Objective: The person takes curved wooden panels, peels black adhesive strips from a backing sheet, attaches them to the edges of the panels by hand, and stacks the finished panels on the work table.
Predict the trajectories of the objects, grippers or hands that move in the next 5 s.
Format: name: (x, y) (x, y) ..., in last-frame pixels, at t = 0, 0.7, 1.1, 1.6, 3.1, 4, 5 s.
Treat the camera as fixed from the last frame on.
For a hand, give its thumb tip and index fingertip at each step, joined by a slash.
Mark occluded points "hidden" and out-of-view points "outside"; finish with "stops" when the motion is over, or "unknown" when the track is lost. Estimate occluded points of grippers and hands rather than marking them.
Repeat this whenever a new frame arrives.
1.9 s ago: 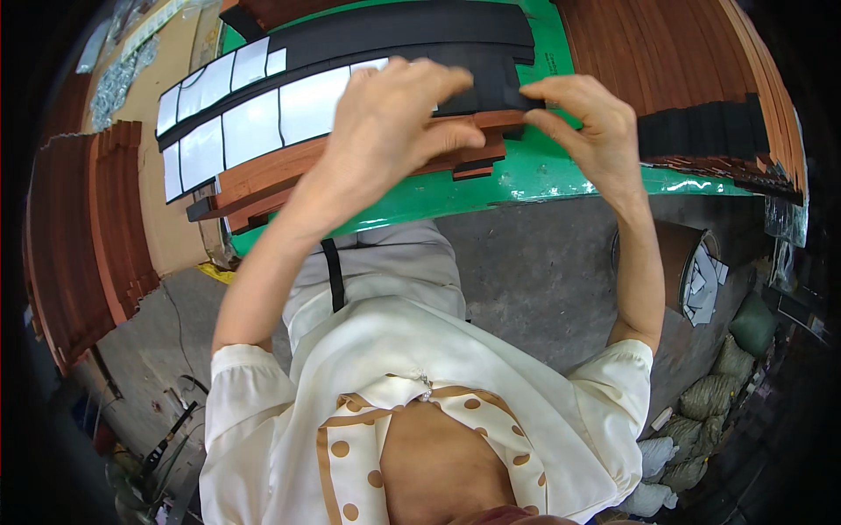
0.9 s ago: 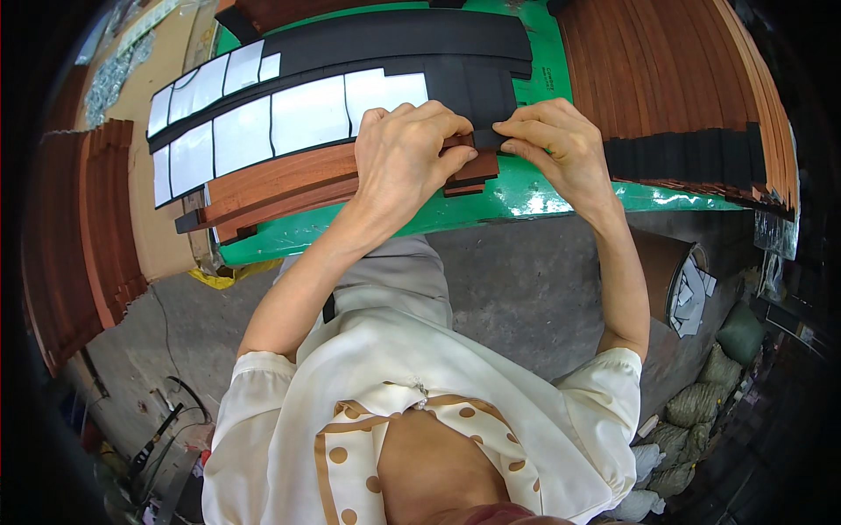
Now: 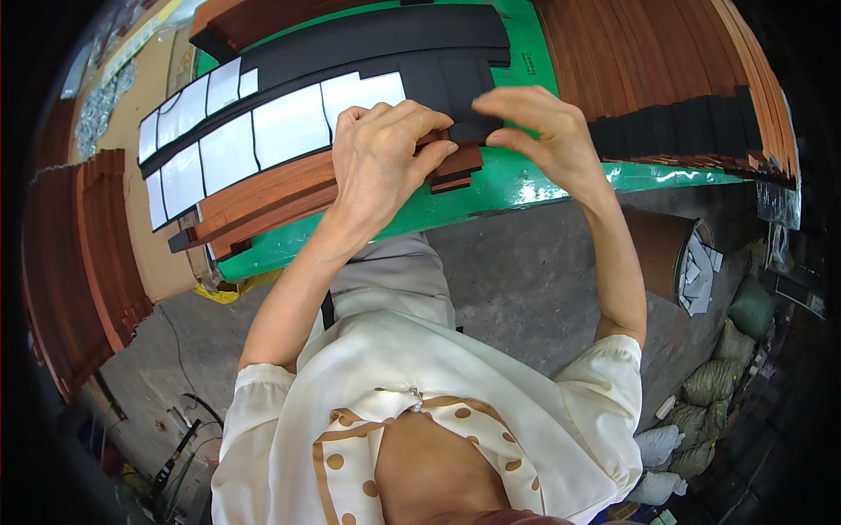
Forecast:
curved wooden panel: (309, 175) (310, 176) (308, 174) (310, 174) (310, 174) (314, 172) (332, 158)
black adhesive strip: (470, 131) (472, 129) (472, 129) (472, 131) (472, 133) (480, 134) (519, 135)
left hand: (450, 148)/(442, 126) (445, 146)/(440, 128) (450, 145)/(443, 126) (445, 144)/(445, 125) (445, 147)/(443, 128) (436, 152)/(466, 135) (183, 241)/(193, 227)
right hand: (491, 139)/(487, 109) (494, 138)/(492, 114) (484, 144)/(493, 111) (484, 141)/(493, 116) (490, 142)/(492, 119) (484, 137)/(498, 97) (532, 131)/(521, 115)

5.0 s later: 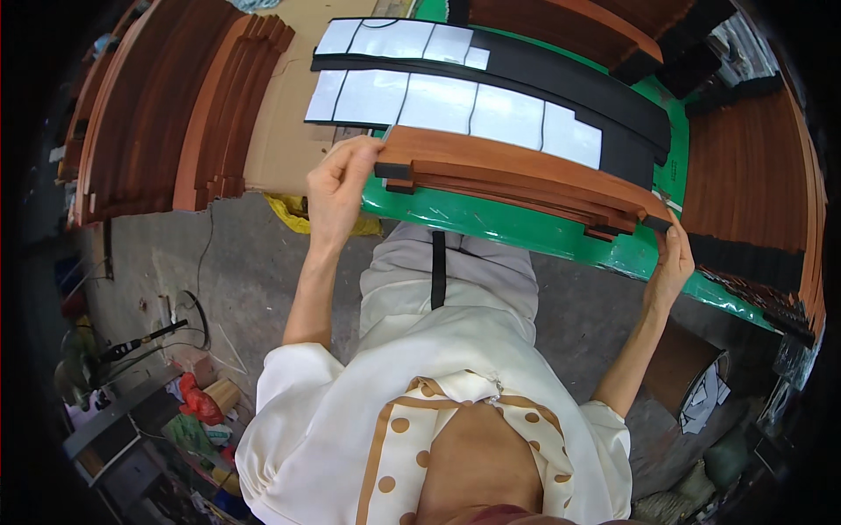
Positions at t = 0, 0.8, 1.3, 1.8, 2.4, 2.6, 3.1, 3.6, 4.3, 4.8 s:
curved wooden panel: (530, 167) (505, 160) (505, 160) (505, 160) (505, 160) (505, 160) (505, 160) (505, 160) hidden hidden
curved wooden panel: (206, 112) (200, 120) (268, 74) (516, 166) (504, 166) (504, 166) (504, 166) (504, 166) (493, 173) (512, 171)
black adhesive strip: hidden hidden hidden hidden (476, 37) (479, 39) (483, 39) (486, 38) (422, 128) (404, 126)
left hand: (366, 150)/(377, 144) (208, 184)/(183, 180) (200, 198)/(217, 175) (419, 141)/(422, 138) (443, 83)/(459, 69) (470, 95)/(484, 82) (480, 99)/(486, 86) (481, 44)/(472, 50) (394, 151)/(387, 105) (410, 150)/(407, 124)
right hand: (667, 225)/(662, 209) (684, 221)/(684, 208) (643, 182)/(645, 170) (574, 195)/(581, 168) (547, 88)/(541, 75) (496, 59)/(498, 55) (500, 45)/(503, 48) (507, 49)/(508, 46) (452, 150)/(443, 123) (437, 147)/(433, 122)

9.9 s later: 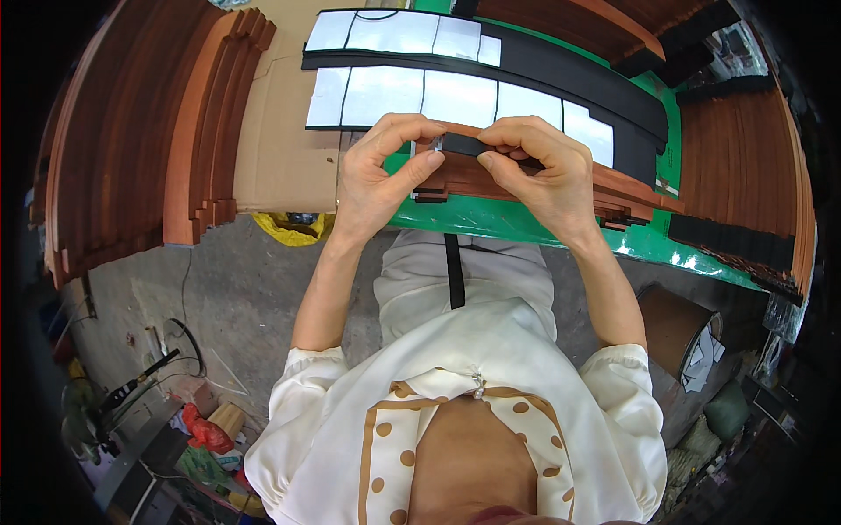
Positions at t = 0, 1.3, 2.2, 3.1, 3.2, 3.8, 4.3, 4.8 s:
curved wooden panel: (528, 168) (527, 164) (581, 172) (581, 183) (581, 183) (581, 183) (581, 183) (548, 162)
black adhesive strip: (463, 144) (462, 142) (474, 144) hidden hidden hidden (524, 155) (472, 145)
black adhesive strip: hidden hidden (634, 117) (593, 114) (600, 112) (670, 120) (701, 208) (684, 208)
left hand: (437, 161)/(437, 133) (432, 147)/(436, 129) (423, 166)/(449, 138) (545, 156)/(556, 168) (541, 157)/(556, 169) (654, 101)/(616, 114) (672, 212)/(674, 181) (647, 205)/(647, 186)
right hand: (486, 158)/(486, 139) (482, 154)/(483, 138) (519, 167)/(517, 129) (595, 126)/(598, 125) (596, 119)/(599, 121) (658, 118)/(655, 114) (678, 208)/(687, 188) (673, 211)/(679, 198)

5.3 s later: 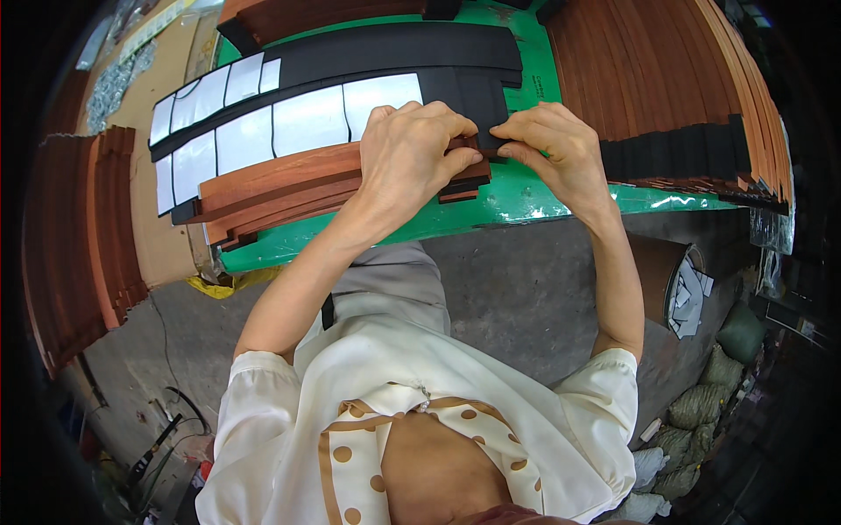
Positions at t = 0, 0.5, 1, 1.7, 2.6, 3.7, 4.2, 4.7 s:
curved wooden panel: (326, 164) (326, 166) (325, 168) (326, 167) (358, 158) (305, 163) stops
curved wooden panel: (96, 231) (96, 231) (96, 231) (96, 231) (96, 231) (96, 231) (102, 251) (142, 208)
black adhesive strip: (185, 211) (186, 210) (187, 211) (188, 211) (214, 199) hidden hidden hidden
black adhesive strip: (490, 142) (489, 143) (499, 139) (500, 141) (515, 137) hidden hidden hidden
left hand: (474, 157)/(463, 135) (474, 158)/(465, 135) (474, 154)/(467, 133) (472, 154)/(475, 132) (211, 213)/(206, 197) (131, 290)/(121, 286) (124, 305)/(104, 323) (119, 311)/(127, 284)
right hand: (504, 149)/(503, 130) (503, 149)/(501, 130) (517, 151)/(516, 125) (516, 151)/(518, 131) (550, 129)/(534, 126) (211, 516)/(199, 513) (188, 515)/(187, 499) outside/(197, 522)

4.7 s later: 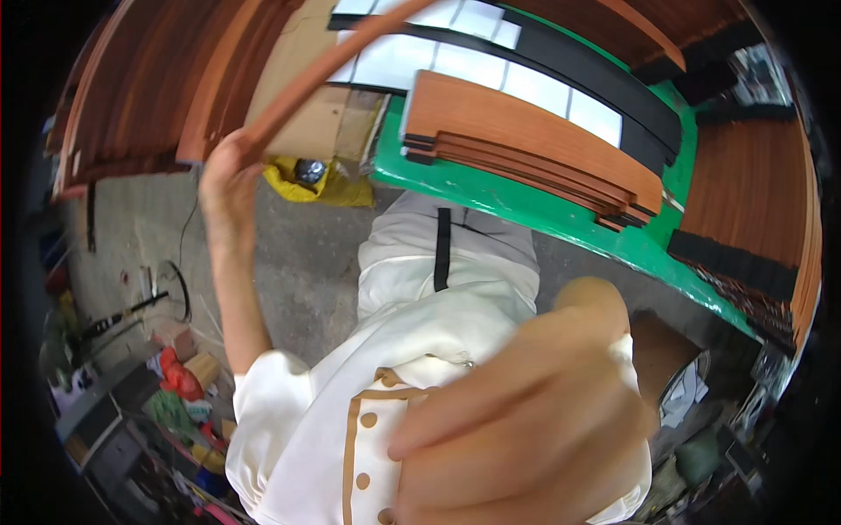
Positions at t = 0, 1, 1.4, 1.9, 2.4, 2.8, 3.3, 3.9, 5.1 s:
curved wooden panel: (335, 59) (551, 144) (534, 135) (534, 135) (534, 135) (534, 135) (534, 135) (522, 133) (517, 130)
black adhesive strip: hidden hidden (509, 5) (508, 28) (520, 12) (519, 3) (503, 75) (459, 102) (454, 106)
left hand: (225, 149)/(243, 129) (438, 106)/(442, 81) (450, 35)/(461, 29) (487, 70)/(499, 63) (488, 53)/(493, 49) (509, 1)/(502, 5) (447, 100)/(460, 48) (445, 124)/(444, 93) (444, 125)/(443, 97)
right hand: outside/(434, 493) (682, 382)/(662, 330) (587, 113)/(581, 84) (513, 40)/(519, 36) (530, 13)/(533, 19) (530, 12)/(541, 10) (500, 102)/(498, 66) (472, 122)/(466, 94) (468, 120)/(460, 94)

